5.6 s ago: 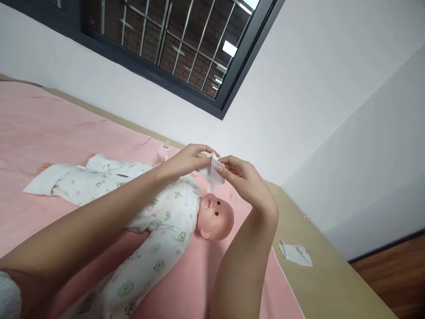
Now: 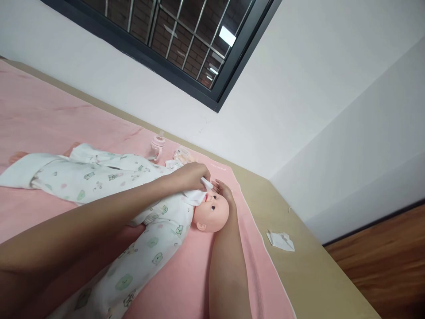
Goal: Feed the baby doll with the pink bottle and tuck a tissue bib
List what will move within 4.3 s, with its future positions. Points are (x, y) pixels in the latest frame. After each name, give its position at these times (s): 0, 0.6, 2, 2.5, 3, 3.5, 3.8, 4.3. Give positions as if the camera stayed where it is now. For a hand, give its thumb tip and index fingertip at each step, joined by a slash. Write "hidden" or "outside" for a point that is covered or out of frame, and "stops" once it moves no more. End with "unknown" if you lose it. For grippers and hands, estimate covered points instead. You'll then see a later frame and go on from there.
white folded tissue: (199, 192) (201, 198) (200, 156) (199, 156) (200, 155) (188, 145) stops
left hand: (202, 187)/(205, 187) (207, 192)/(208, 192) (198, 148)/(202, 140) (163, 114)/(169, 117) (161, 114)/(166, 117) (161, 113)/(167, 116) stops
right hand: (215, 178)/(215, 182) (217, 179)/(214, 182) (202, 157)/(199, 143) (203, 149)/(206, 144) (201, 148)/(204, 147) (194, 140)/(195, 140) (192, 140)/(194, 138) (192, 144)/(192, 140)

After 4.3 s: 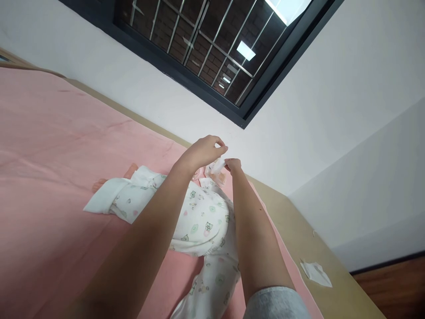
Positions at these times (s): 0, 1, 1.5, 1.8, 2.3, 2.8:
white folded tissue: (217, 165) (215, 173) stops
pink baby bottle: (198, 171) (198, 171) (198, 171) (198, 171) (198, 171) (208, 173)
clear bottle cap: hidden hidden (262, 216) (262, 216) (270, 219) (276, 221)
left hand: (227, 148)/(225, 149) (226, 151)/(224, 151) (228, 152)/(223, 149) (219, 146)/(214, 137) (210, 157)/(206, 141) (222, 174)/(209, 166)

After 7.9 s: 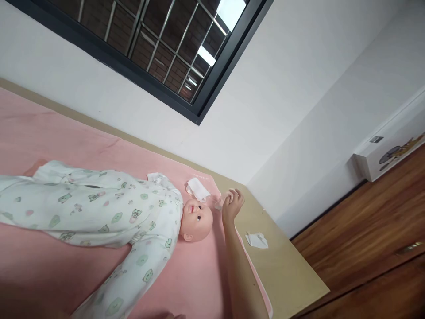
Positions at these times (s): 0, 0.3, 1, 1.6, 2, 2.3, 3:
pink baby bottle: hidden hidden hidden (182, 183) (180, 185) (177, 186) (174, 170)
clear bottle cap: (227, 198) (231, 194) (244, 188) (202, 177) (201, 176) (199, 179) (235, 171)
right hand: (231, 196)/(230, 191) (227, 192)/(238, 191) (238, 184)/(250, 183) (189, 179)/(201, 167) (190, 178)/(197, 166) (191, 181)/(195, 167) (227, 171)/(236, 163)

